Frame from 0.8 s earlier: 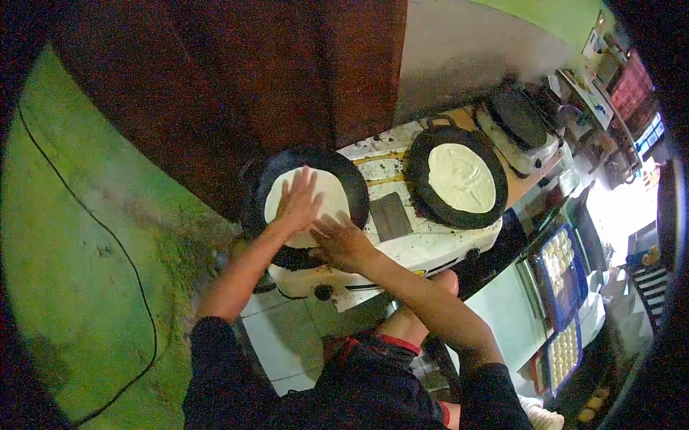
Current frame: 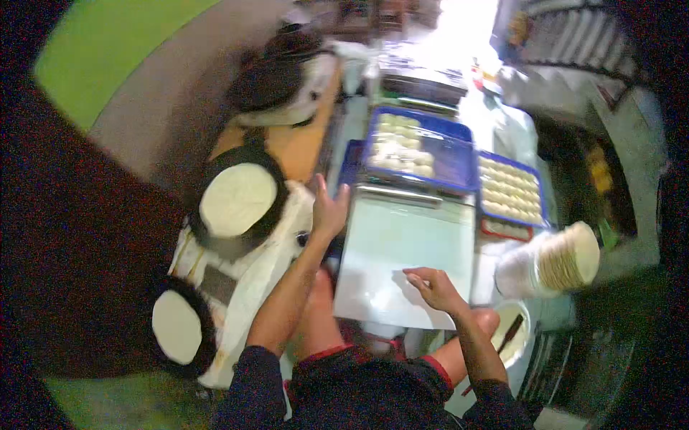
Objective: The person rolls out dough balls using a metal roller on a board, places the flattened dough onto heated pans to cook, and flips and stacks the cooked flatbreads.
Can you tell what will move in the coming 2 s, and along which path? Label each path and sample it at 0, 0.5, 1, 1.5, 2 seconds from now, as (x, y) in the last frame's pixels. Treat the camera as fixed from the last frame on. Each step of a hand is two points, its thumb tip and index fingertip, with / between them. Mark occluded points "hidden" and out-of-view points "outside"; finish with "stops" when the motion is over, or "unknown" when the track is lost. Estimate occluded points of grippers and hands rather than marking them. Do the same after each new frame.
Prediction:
clear plastic sheet: (415, 156) (434, 164) (413, 201) (414, 220) (409, 241)
left hand: (346, 185)/(317, 177) (368, 175)/(363, 180) (341, 237)/(311, 226) (366, 215)/(363, 213) (356, 218)/(355, 218)
right hand: (410, 277)/(407, 272) (473, 146)/(470, 148) (435, 145)/(437, 132) (419, 158)/(427, 151) (439, 161)/(443, 159)

